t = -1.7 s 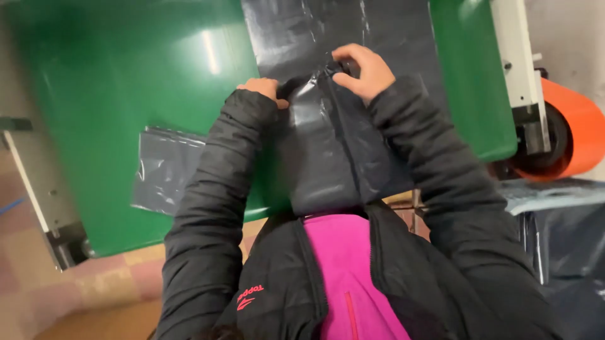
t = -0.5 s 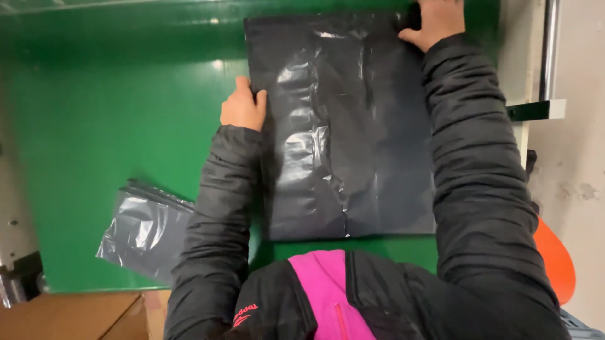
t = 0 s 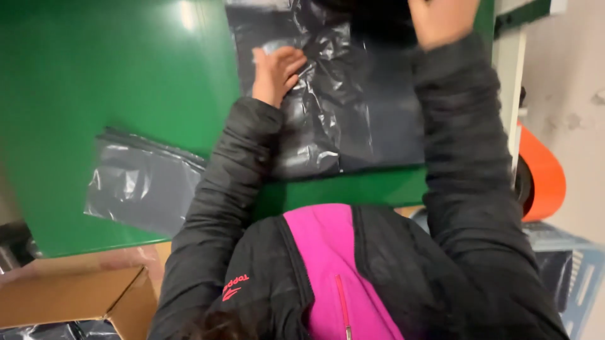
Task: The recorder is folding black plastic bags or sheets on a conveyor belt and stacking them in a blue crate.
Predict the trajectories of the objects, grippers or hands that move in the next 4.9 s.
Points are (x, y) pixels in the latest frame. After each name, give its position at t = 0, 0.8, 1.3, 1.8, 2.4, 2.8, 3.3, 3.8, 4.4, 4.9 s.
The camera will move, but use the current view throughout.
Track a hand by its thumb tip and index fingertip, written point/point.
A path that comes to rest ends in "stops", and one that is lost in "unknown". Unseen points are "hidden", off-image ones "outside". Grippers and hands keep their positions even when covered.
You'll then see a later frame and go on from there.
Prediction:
black plastic bag: (336, 90) (347, 118) (350, 129) (358, 142) (396, 123) (379, 181) (189, 170) (184, 172) (217, 226) (556, 305)
left hand: (263, 48)/(295, 47) (280, 190)/(262, 164) (283, 197)/(287, 195) (335, 208)/(342, 192) (359, 94)/(344, 84) (316, 218)/(304, 204) (112, 170)/(98, 167) (165, 180)/(109, 159) (206, 275)/(200, 271) (349, 297)/(359, 292)

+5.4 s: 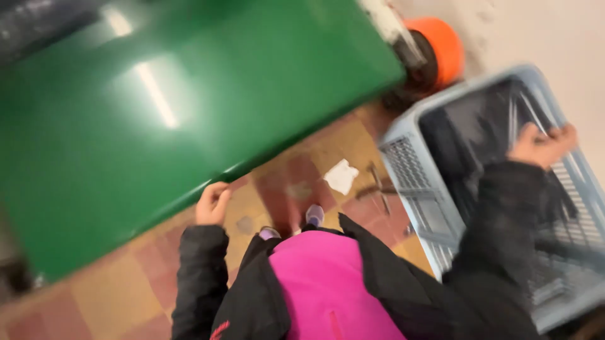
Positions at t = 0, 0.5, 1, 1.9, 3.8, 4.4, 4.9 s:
black plastic bag: (43, 24) (43, 24) (54, 205) (59, 95) (80, 114) (70, 153) (76, 169)
black plastic bag: hidden (237, 31) (260, 76) (258, 49) stops
left hand: (228, 193)/(225, 186) (176, 216)/(182, 213) (136, 269)/(144, 257) (21, 160)/outside (25, 110)/(71, 101) (25, 184)/(15, 175) (118, 238)/(117, 233)
right hand: (526, 127)/(557, 125) (303, 140)/(296, 142) (330, 148)/(323, 139) (171, 113)/(176, 110) (85, 24)/(80, 18) (174, 154)/(164, 152) (136, 218)/(112, 211)

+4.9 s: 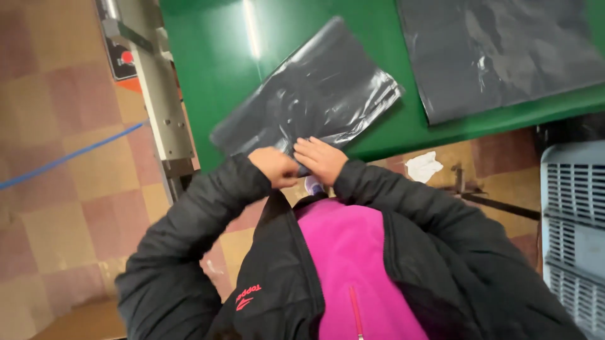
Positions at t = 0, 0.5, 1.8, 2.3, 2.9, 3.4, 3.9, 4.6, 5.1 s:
black plastic bag: (307, 104) (336, 91) (311, 95) stops
black plastic bag: (501, 52) (501, 52) outside outside (486, 3) (472, 28) (490, 47) (516, 40) (460, 50)
left hand: (293, 179)/(288, 173) (285, 90)/(272, 95) outside outside outside (446, 23)/(427, 0) (502, 87)/(489, 85) (503, 3)/(485, 0) (433, 67)/(409, 54)
right hand: (309, 164)/(296, 152) (372, 111)/(350, 115) outside unknown

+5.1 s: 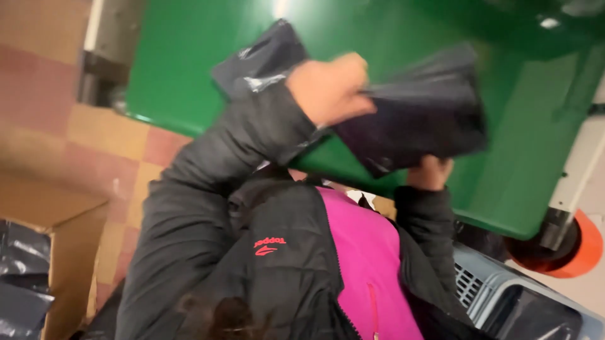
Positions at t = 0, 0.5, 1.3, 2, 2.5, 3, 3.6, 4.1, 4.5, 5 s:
black plastic bag: (416, 113) (306, 83) (291, 94) (486, 266) (520, 298) (530, 317) (530, 317) (530, 317) hidden hidden
black plastic bag: hidden hidden hidden hidden hidden hidden (249, 38) (222, 139) (295, 36) outside
black plastic bag: hidden hidden hidden hidden hidden hidden (457, 114) (446, 167) (500, 108) (487, 100)
left hand: (369, 109)/(356, 85) (260, 48)/(242, 29) (290, 51)/(281, 37) (457, 288)/(498, 293) (347, 205)/(354, 190) (291, 159)/(291, 154) (227, 129)/(236, 130) (176, 202)/(196, 186) outside (172, 33)/(149, 27)
right hand: (426, 151)/(432, 133) (316, 120)/(338, 104) (284, 123)/(308, 89) (509, 331)/(525, 334) outside (439, 214)/(447, 204) (418, 188)/(407, 175) (501, 251)/(498, 235) (486, 73)/(453, 62) (331, 88)/(334, 97)

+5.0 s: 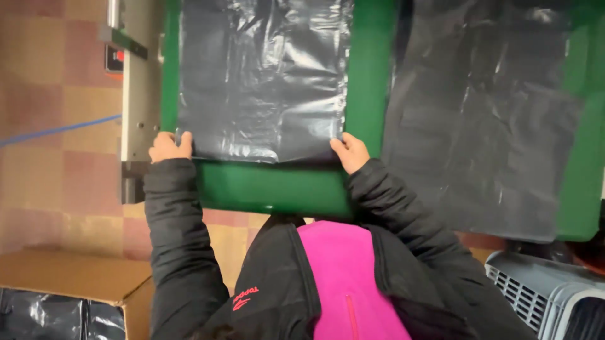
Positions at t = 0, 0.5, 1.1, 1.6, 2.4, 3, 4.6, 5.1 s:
black plastic bag: (263, 80) (268, 94) (268, 86) (265, 95) (256, 144) (303, 137) (294, 135) (294, 135)
black plastic bag: (482, 118) (482, 118) (482, 118) (482, 118) (482, 118) (482, 118) (485, 89) (460, 86)
left hand: (190, 134)/(173, 134) (205, 170)/(193, 170) (293, 96)/(284, 66) (183, 52)/(237, 62) (213, 190)/(210, 176) (269, 118)/(268, 129) outside (400, 7)/(392, 1)
right hand: (332, 140)/(337, 147) (355, 164)/(363, 171) (329, 2)/outside (318, 36)/(316, 30) (320, 189)/(309, 177) (323, 178)/(318, 174) outside unknown

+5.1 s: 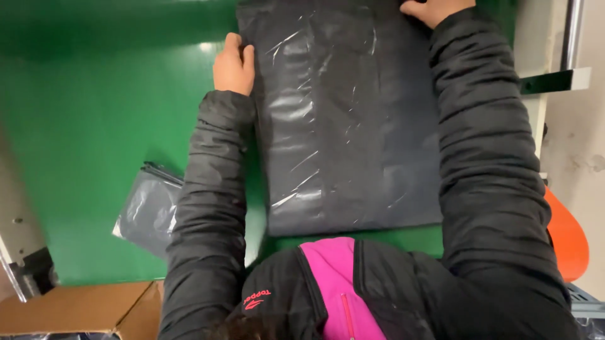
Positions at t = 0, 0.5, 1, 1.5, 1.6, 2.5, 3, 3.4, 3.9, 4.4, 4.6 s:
black plastic bag: (348, 118) (354, 126) (354, 143) (360, 145) (361, 146) (426, 154) (295, 150) (273, 146) (264, 157) (243, 209) (335, 232)
left hand: (251, 49)/(240, 44) (263, 99)/(304, 99) (254, 157)/(266, 143) (313, 245)/(313, 237) (320, 245)/(319, 242) (391, 176)/(383, 160) (159, 266)/(136, 253) (158, 200)/(137, 189) (184, 199)/(161, 180) (242, 329)/(249, 327) outside

